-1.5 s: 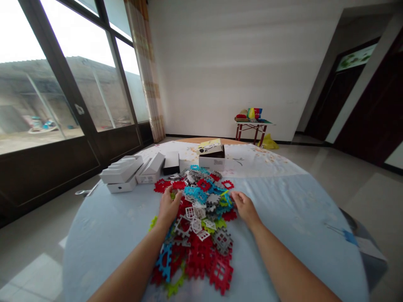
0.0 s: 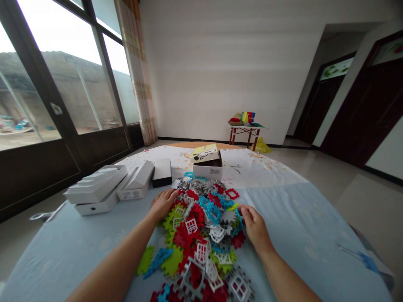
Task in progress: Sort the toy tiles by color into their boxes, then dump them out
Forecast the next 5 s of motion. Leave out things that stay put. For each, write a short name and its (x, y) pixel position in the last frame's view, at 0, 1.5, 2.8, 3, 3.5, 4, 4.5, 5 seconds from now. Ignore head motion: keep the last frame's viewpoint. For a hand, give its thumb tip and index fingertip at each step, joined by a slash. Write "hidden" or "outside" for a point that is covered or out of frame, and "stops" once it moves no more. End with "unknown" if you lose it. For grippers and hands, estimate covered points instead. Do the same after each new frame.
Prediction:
pile of colorful toy tiles: (198, 235) (203, 236) (200, 237) (200, 235) (205, 235) (203, 228) (208, 222) (207, 224)
left hand: (177, 193)/(177, 190) (195, 185)/(196, 189) outside/(204, 275) outside/(203, 258) (145, 217)/(154, 210) (118, 215)/(127, 205) (121, 215)/(132, 207) (93, 206)/(66, 209)
right hand: (243, 207)/(238, 207) (251, 205)/(246, 204) outside/(202, 252) (211, 275)/(207, 227) outside outside (137, 278)/(138, 261) (163, 255)/(160, 244)

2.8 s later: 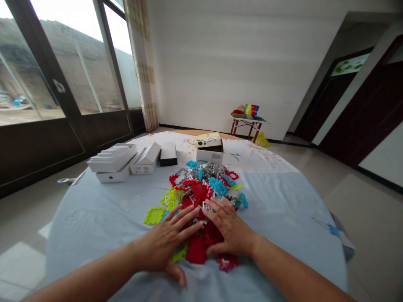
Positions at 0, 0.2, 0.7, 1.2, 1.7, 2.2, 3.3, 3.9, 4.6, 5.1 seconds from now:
pile of colorful toy tiles: (200, 206) (200, 204) (204, 205) (203, 200) (207, 196) (207, 196) (203, 200) stops
large white box with stacked lid: (113, 163) (113, 163) (113, 163) (113, 163) (113, 163) (113, 163) (149, 151) (164, 146) stops
narrow white box with tilted lid: (145, 159) (145, 159) (145, 159) (145, 159) (145, 159) (145, 159) (164, 154) (180, 149) (184, 150) (184, 150)
black box with white top: (169, 154) (169, 154) (169, 154) (169, 154) (169, 154) (169, 154) (181, 152) (194, 147) (198, 148) (198, 148)
left hand: (184, 289)/(205, 224) (187, 271)/(205, 213) (157, 183)/(164, 181) (134, 181)/(141, 175) (136, 181)/(144, 177) (112, 173)/(89, 174) (140, 156)/(140, 156) (160, 154)/(157, 152) (140, 175)/(132, 170) (148, 172)/(142, 172)
right hand: (209, 256)/(203, 212) (209, 228)/(208, 196) (155, 284)/(151, 266) (172, 263)/(168, 246) (153, 224)/(152, 214) (174, 208)/(171, 202) (238, 174)/(235, 171) (239, 175)/(237, 172) (241, 175)/(240, 174) (231, 177)/(229, 176)

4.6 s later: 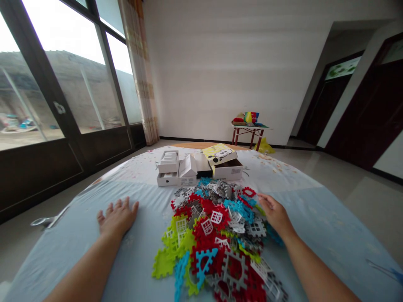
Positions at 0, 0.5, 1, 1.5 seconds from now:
pile of colorful toy tiles: (214, 235) (214, 235) (209, 236) (205, 242)
left hand: (136, 204)/(127, 199) (145, 202)/(138, 201) (166, 209)/(167, 208) (160, 210)/(163, 210)
right hand: (259, 199)/(256, 196) (248, 204)/(244, 200) (237, 214)/(234, 206) (217, 229)/(214, 213)

